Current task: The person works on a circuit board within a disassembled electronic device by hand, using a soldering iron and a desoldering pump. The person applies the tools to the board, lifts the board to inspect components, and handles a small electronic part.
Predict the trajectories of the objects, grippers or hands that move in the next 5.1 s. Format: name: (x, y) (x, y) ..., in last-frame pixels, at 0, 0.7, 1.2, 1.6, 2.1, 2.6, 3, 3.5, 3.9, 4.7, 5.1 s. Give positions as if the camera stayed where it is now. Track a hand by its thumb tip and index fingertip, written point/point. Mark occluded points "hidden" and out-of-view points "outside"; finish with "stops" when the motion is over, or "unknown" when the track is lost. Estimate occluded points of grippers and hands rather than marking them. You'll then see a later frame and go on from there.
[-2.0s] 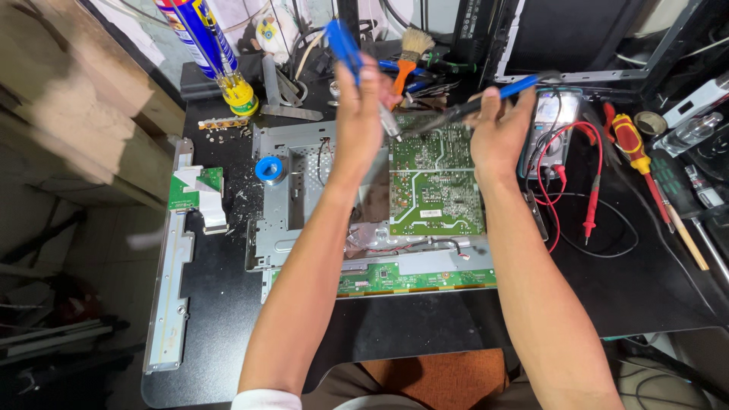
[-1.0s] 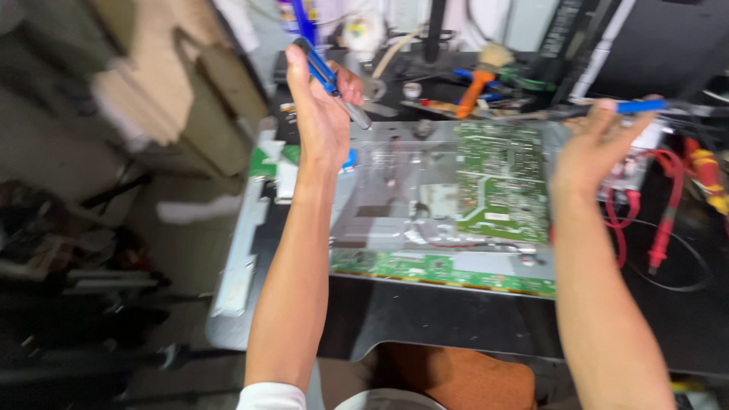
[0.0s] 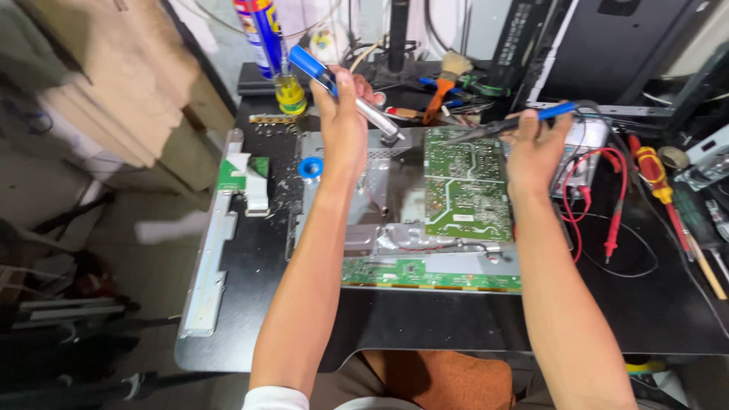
blue and silver desoldering pump: (347, 95) (375, 94) (378, 96) (381, 96) (383, 98) (376, 104) (385, 104) (391, 105) (415, 95) (297, 98) (241, 133)
blue-handled soldering iron: (510, 124) (503, 125) (503, 126) (502, 126) (501, 127) (501, 126) (498, 127) (498, 127) (521, 120) (530, 117) (531, 108)
left hand: (343, 73)/(345, 71) (365, 73)/(369, 71) (371, 78)/(374, 75) (374, 79)/(379, 75) (375, 80)/(380, 80) (363, 84)/(359, 77) (380, 86)/(382, 84) (387, 88)/(389, 87) (422, 89)/(421, 87) (249, 73)/(296, 82) (208, 94)/(246, 107)
right hand: (530, 112)/(562, 99) (522, 110)/(546, 100) (521, 111)/(542, 101) (519, 111)/(539, 102) (519, 111)/(544, 103) (519, 111)/(541, 103) (518, 111)/(542, 103) (518, 111)/(545, 103) (536, 112)/(571, 103) (552, 110)/(595, 101) (554, 109)/(596, 99)

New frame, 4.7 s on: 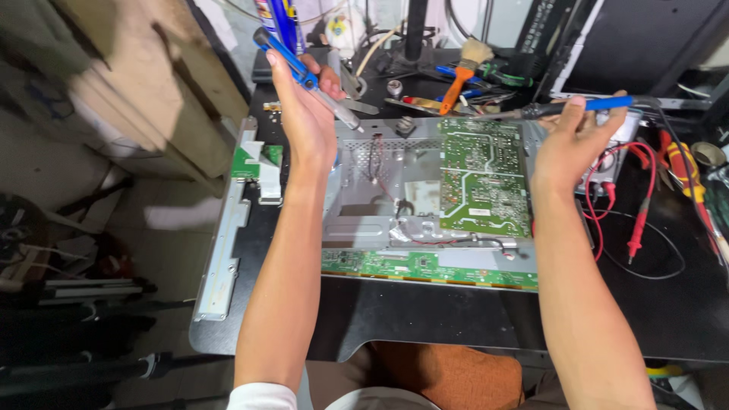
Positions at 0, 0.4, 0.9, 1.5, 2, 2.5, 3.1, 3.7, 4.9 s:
blue and silver desoldering pump: (312, 85) (248, 124) (238, 143) (302, 156) (312, 192) stops
blue-handled soldering iron: (551, 109) (553, 100) (549, 103) (555, 103) (545, 93) (549, 92) (550, 93) outside outside
left hand: (265, 60)/(311, 69) (223, 81)/(261, 94) (223, 95)/(250, 121) (316, 144)/(307, 144) (401, 137)/(393, 130) (448, 138)/(438, 133) (431, 128)/(425, 114) (605, 99)/(601, 86) outside
right hand: (576, 102)/(623, 93) (577, 101)/(623, 90) (584, 96)/(573, 101) (583, 94)/(595, 96) (570, 95)/(569, 91) (567, 97)/(567, 89) (569, 98)/(568, 91) outside outside

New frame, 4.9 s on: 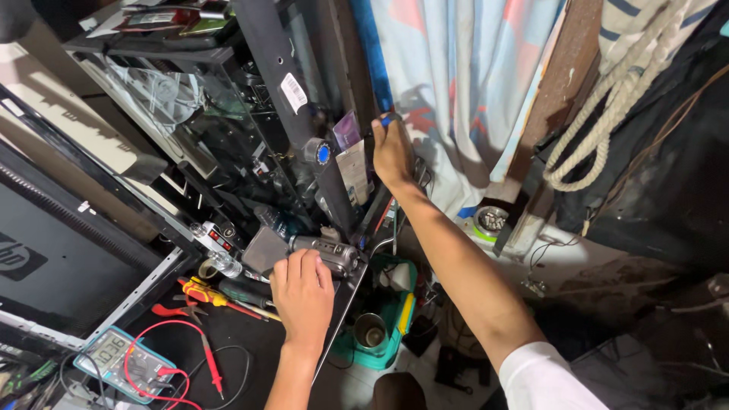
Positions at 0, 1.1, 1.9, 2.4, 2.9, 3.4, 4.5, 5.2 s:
left hand: (318, 259)/(316, 254) (119, 379)/(93, 381) outside outside outside outside outside outside
right hand: (378, 123)/(386, 121) (190, 289)/(192, 295) outside outside (98, 298)/(90, 296) (186, 287)/(185, 285) (202, 284)/(200, 275) (178, 282)/(176, 271)

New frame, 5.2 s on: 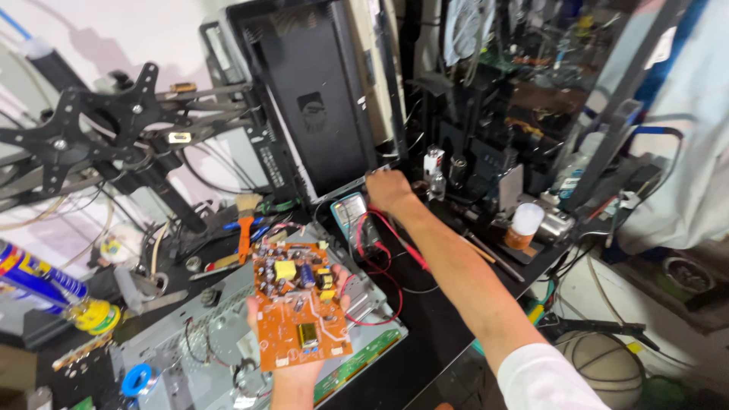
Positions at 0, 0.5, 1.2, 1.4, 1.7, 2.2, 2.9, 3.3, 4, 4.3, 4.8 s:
green and orange circuit board: (298, 303) (307, 301) (216, 333) (215, 343) (213, 342) (216, 345) (177, 348) (189, 351) (191, 353) (192, 351) (201, 347)
metal tweezers: hidden hidden (288, 219) (280, 241) (284, 247) (282, 252) (261, 282) (260, 294) (254, 292) stops
left hand: (244, 297)/(311, 261) (251, 302)/(318, 261) (137, 342)/(239, 281) (143, 340)/(244, 293) (146, 338)/(243, 295) (151, 336)/(245, 297) (90, 372)/(194, 296) (106, 361)/(203, 294) (111, 360)/(213, 294) (113, 358)/(214, 295) (126, 351)/(222, 295)
right hand: (375, 191)/(375, 182) (369, 145)/(370, 144) (301, 201)/(293, 197) (283, 231)/(282, 208) (286, 239)/(288, 211) (284, 243)/(290, 213) (271, 284)/(278, 274) (264, 302)/(255, 288) (269, 297)/(260, 287) (265, 300)/(259, 287) (261, 302)/(256, 289)

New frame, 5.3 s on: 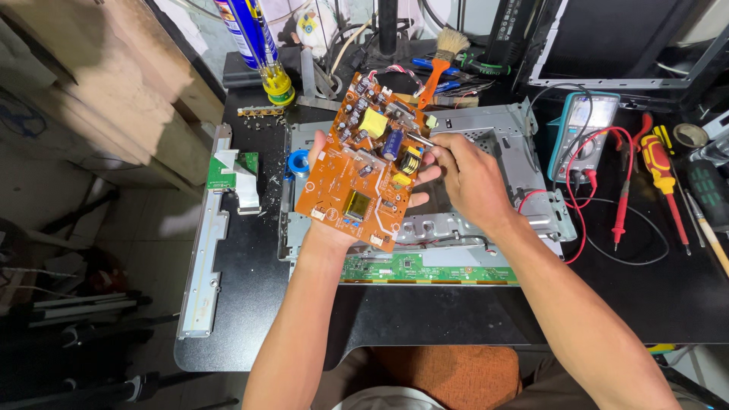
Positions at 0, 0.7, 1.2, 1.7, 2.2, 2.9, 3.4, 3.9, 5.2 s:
metal tweezers: (427, 142) (426, 154) (426, 156) (426, 153) (427, 152) (426, 152) (420, 151) (423, 154) (451, 141)
left hand: (311, 131)/(405, 126) (307, 133)/(380, 122) (317, 134)/(388, 124) (318, 136)/(380, 121) (328, 141)/(383, 129) (330, 144)/(381, 130) (321, 144)/(370, 126) (316, 142)/(367, 125) (295, 130)/(404, 125)
right hand: (436, 153)/(437, 138) (428, 164)/(422, 139) (430, 167)/(419, 145) (434, 163)/(424, 144) (433, 162)/(423, 144) (432, 157)/(423, 143) (427, 163)/(415, 145) (426, 163)/(415, 147) (455, 152)/(452, 133)

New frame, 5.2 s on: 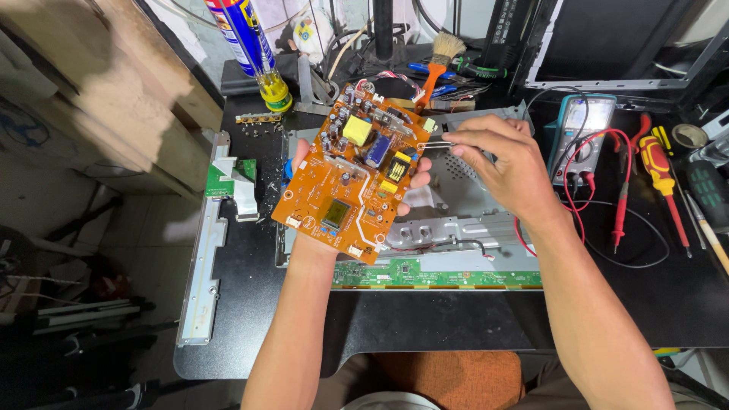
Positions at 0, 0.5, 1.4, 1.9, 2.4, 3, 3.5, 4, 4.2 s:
green and orange circuit board: (357, 173) (361, 173) (374, 177) (369, 175) (372, 166) (402, 186) (417, 186) stops
metal tweezers: (449, 145) (447, 152) (438, 172) (460, 154) (524, 114) (536, 102) (531, 103) (490, 119) (481, 124)
small black electronic part: hidden hidden hidden hidden (469, 128) (493, 116) (480, 113) (451, 129) (433, 146)
left hand: (291, 135)/(401, 129) (299, 135)/(405, 131) (335, 138)/(408, 143) (321, 138)/(411, 145) (328, 141)/(402, 139) (424, 223)/(368, 124) (442, 222)/(411, 127) (447, 204)/(414, 123) (428, 171)/(415, 141)
right hand: (452, 156)/(449, 137) (448, 160)/(443, 143) (432, 182)/(425, 163) (445, 159)/(453, 148) (480, 128)/(481, 113) (503, 108)/(493, 111) (484, 121)/(488, 106) (456, 136)/(458, 123) (446, 142)/(448, 133)

